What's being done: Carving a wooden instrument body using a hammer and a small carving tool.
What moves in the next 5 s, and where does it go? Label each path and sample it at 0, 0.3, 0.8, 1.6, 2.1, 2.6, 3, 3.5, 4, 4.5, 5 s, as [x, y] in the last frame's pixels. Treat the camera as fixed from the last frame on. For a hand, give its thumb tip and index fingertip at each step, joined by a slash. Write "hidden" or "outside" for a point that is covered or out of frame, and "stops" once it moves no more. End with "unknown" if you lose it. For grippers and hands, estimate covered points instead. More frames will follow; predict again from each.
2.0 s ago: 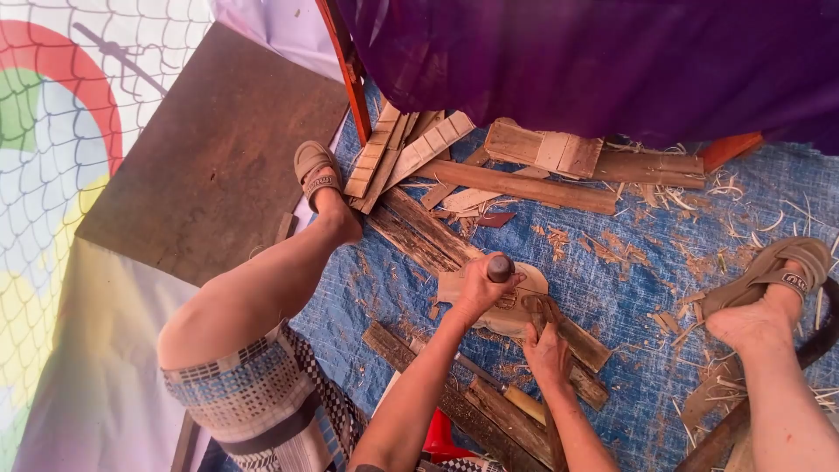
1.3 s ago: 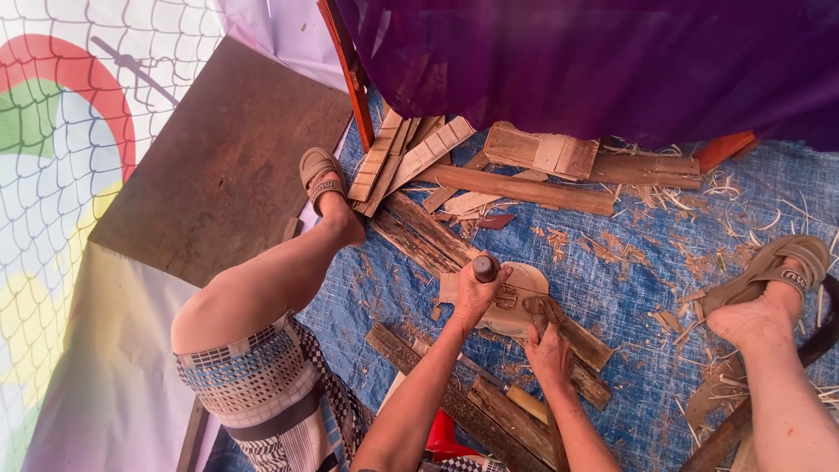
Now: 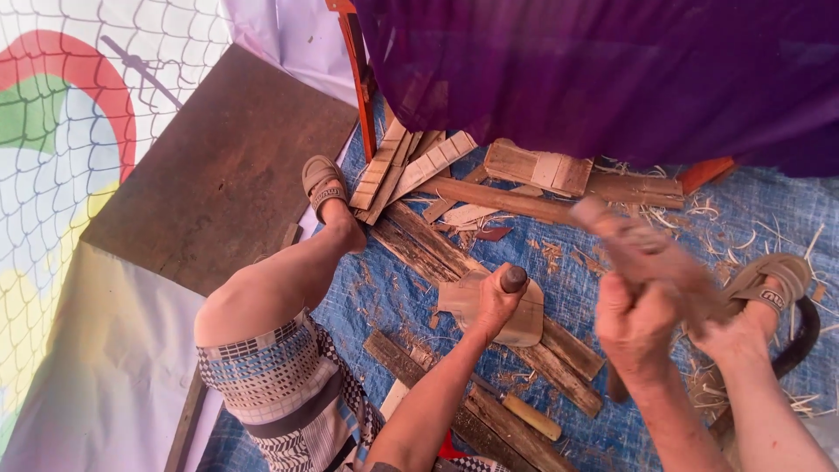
wooden-handled carving chisel: [510, 285] [508, 282] [505, 284] [497, 288] [501, 288] [501, 286] [499, 284] [474, 270] [430, 298] [442, 268] [458, 271]
claw hammer: [636, 302] [605, 315] [577, 313] [630, 317] [610, 307] [588, 312] [583, 342] [547, 373] stops
left hand: [532, 282]/[518, 284] [531, 281]/[516, 283] [532, 287]/[516, 283] [517, 290]/[509, 285] [519, 291]/[512, 287] [525, 290]/[509, 286] [525, 295]/[507, 281] [491, 260]/[482, 258] [394, 279]/[392, 284] [425, 236]/[420, 243] [457, 245]/[452, 253]
right hand: [620, 267]/[624, 304] [577, 282]/[568, 260] [547, 281]/[558, 260] [608, 294]/[597, 303] [590, 272]/[583, 261] [561, 293]/[535, 247] [555, 306]/[565, 310] [529, 345]/[542, 357] [532, 348]/[542, 344] [528, 348]/[539, 353] [527, 346]/[537, 359]

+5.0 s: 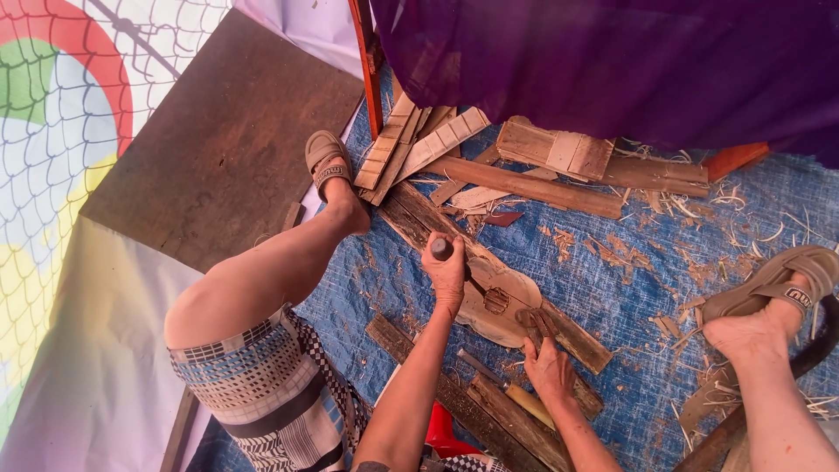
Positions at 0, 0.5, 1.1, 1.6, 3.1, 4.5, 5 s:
wooden-handled carving chisel: [459, 266] [465, 265] [491, 273] [494, 274] [506, 273] [504, 277] [496, 277]
claw hammer: [549, 371] [549, 371] [547, 370] [546, 369] [567, 319] [577, 330] [545, 355]
left hand: [458, 238]/[453, 247] [481, 244]/[472, 253] [514, 266]/[501, 269] [514, 271]/[503, 270] [528, 277]/[513, 276] [524, 282]/[510, 276] [516, 279]/[505, 274]
right hand: [529, 341]/[540, 353] [529, 340]/[541, 350] [527, 340]/[539, 351] [525, 338]/[538, 351] [537, 292]/[546, 264] [542, 291]/[559, 298] [524, 325]/[551, 315]

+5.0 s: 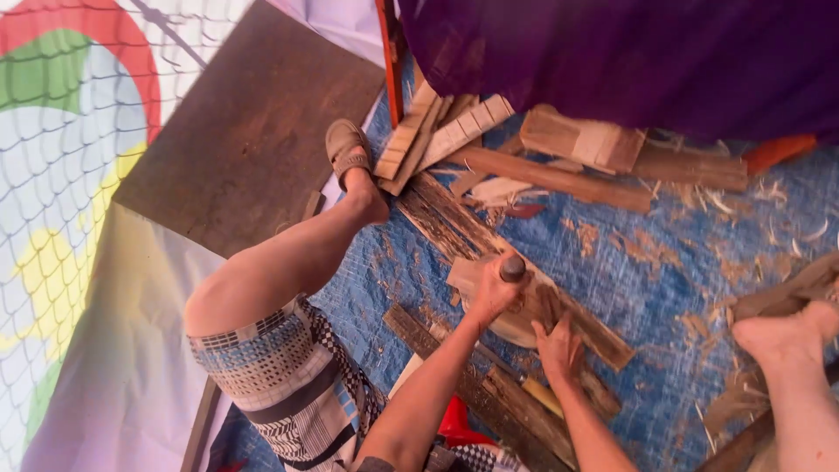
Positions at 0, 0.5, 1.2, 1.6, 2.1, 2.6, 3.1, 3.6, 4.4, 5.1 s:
wooden-handled carving chisel: [511, 274] [442, 275] [461, 275] [451, 276] [461, 251] [443, 304] [490, 240] [463, 330] [493, 307] [501, 249]
claw hammer: [558, 354] [558, 356] [558, 358] [562, 356] [557, 352] [559, 355] [567, 358] [579, 345] [575, 353] [566, 359]
guitar-shaped wooden instrument body: [502, 300] [502, 300] [502, 300] [502, 300] [507, 294] [505, 291] [496, 282] stops
left hand: [532, 277]/[520, 271] [423, 253]/[418, 257] [456, 247]/[445, 253] [428, 262]/[428, 265] [478, 227]/[455, 216] [458, 279]/[447, 271] [525, 227]/[499, 226] [492, 320]/[489, 308] [531, 299]/[516, 287] [530, 243]/[517, 241]
right hand: [538, 323]/[566, 314] [533, 331]/[552, 318] [540, 333]/[551, 326] [547, 330]/[554, 321] [538, 330]/[544, 322] [548, 317]/[554, 307] [558, 320]/[565, 314] [566, 307]/[568, 300] [564, 316]/[566, 305] [550, 324]/[551, 315]

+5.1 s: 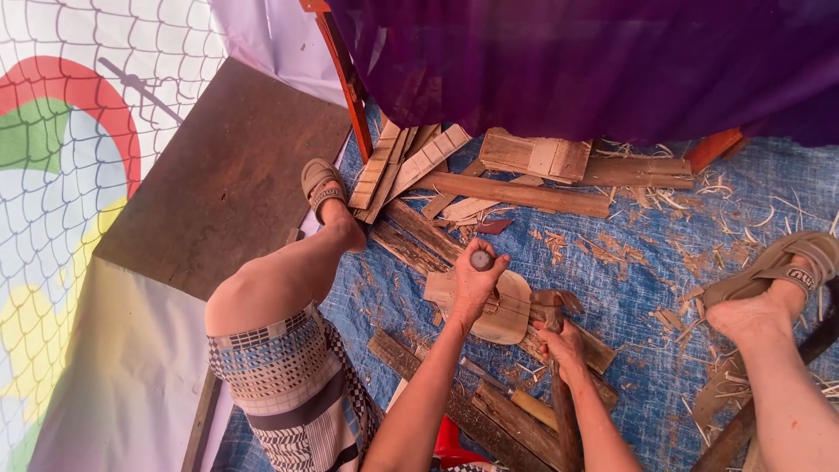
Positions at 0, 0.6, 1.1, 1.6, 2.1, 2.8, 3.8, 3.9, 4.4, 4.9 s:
wooden-handled carving chisel: [481, 266] [488, 273] [497, 277] [516, 280] [517, 286] [509, 286] [510, 293] [509, 289] [524, 285] [567, 294]
claw hammer: [560, 371] [557, 374] [558, 374] [572, 373] [532, 361] [606, 326] [475, 365] [512, 353] [574, 365] [572, 365]
left hand: [508, 258]/[495, 258] [515, 262]/[505, 264] [520, 264]/[511, 269] [543, 267]/[528, 272] [543, 285]/[536, 280] [542, 284]/[533, 284] [536, 293]/[529, 289] [541, 286]/[530, 283] [550, 294]/[538, 287] [590, 299]/[597, 287]
right hand: [540, 338]/[541, 328] [541, 336]/[542, 327] [540, 335]/[542, 326] [553, 319]/[556, 324] [557, 301]/[547, 270] [654, 301]/[633, 301] [560, 308]/[551, 280] [546, 303]/[545, 277] [541, 337]/[555, 334] [543, 353]/[552, 331]

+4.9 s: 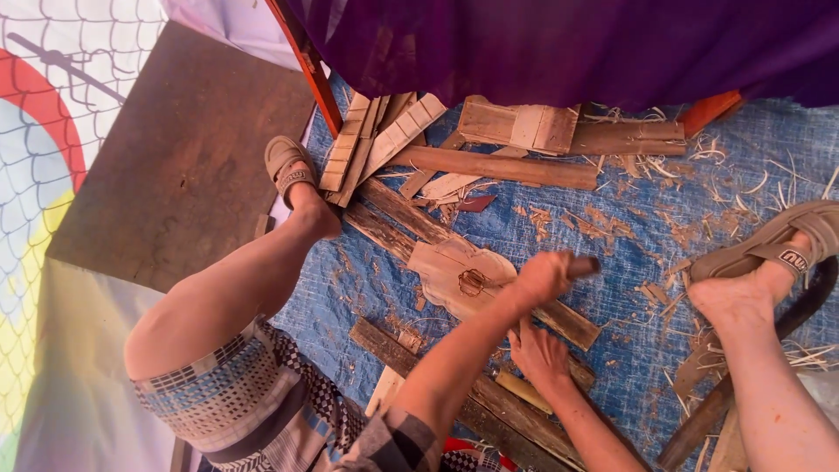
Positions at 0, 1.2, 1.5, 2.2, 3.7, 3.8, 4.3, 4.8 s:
wooden-handled carving chisel: [537, 275] [361, 288] [358, 298] stops
claw hammer: [539, 357] [562, 345] [558, 356] outside stops
guitar-shaped wooden instrument body: [465, 281] [465, 281] [459, 273] [508, 257] [515, 271] [516, 271] [517, 272] [514, 263]
left hand: [562, 274]/[570, 262] [399, 257]/[378, 249] [442, 272]/[415, 278] [475, 248]/[474, 234] [471, 235]/[474, 228] [475, 235]/[477, 227] [476, 239]/[473, 226] [470, 225]/[472, 224]
right hand: [515, 330]/[524, 308] [563, 321]/[579, 317] [567, 305]/[589, 292] [522, 262]/[529, 266] [547, 280]/[560, 213] [545, 276]/[556, 217] [542, 281]/[588, 214] [536, 267]/[545, 265]

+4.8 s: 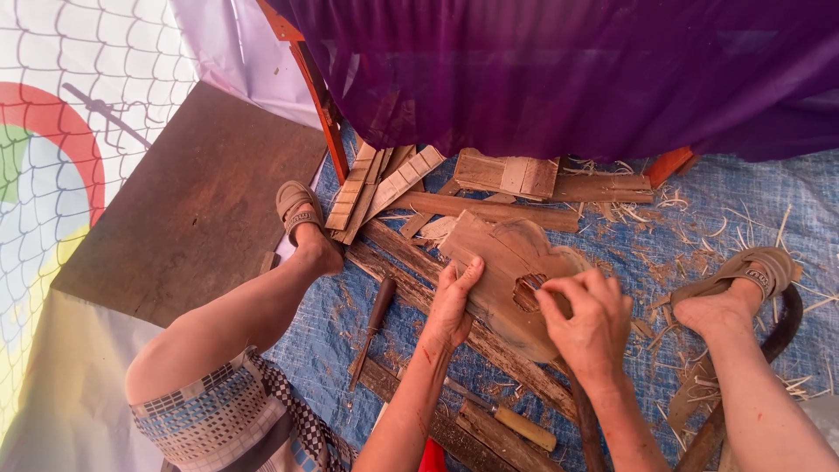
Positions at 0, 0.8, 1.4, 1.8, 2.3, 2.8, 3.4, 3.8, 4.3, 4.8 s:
guitar-shaped wooden instrument body: [519, 286] [531, 275] [512, 269] [514, 275] [493, 282] [489, 302] [478, 314] [475, 317] [483, 309] [478, 308]
left hand: [480, 251]/[481, 252] [509, 265]/[502, 267] [466, 256]/[461, 261] [462, 259]/[462, 258] [450, 267]/[448, 268] [456, 277]/[450, 275] [452, 312]/[434, 279] [468, 316]/[462, 287] [440, 312]/[425, 295] [444, 327]/[434, 311]
right hand: [540, 292]/[548, 290] [545, 288]/[551, 291] [575, 288]/[573, 276] [570, 301]/[565, 295] [541, 306]/[542, 301] [547, 299]/[547, 300] [508, 343]/[520, 311] [495, 364]/[515, 323] [511, 353]/[522, 339] [495, 341]/[507, 321]

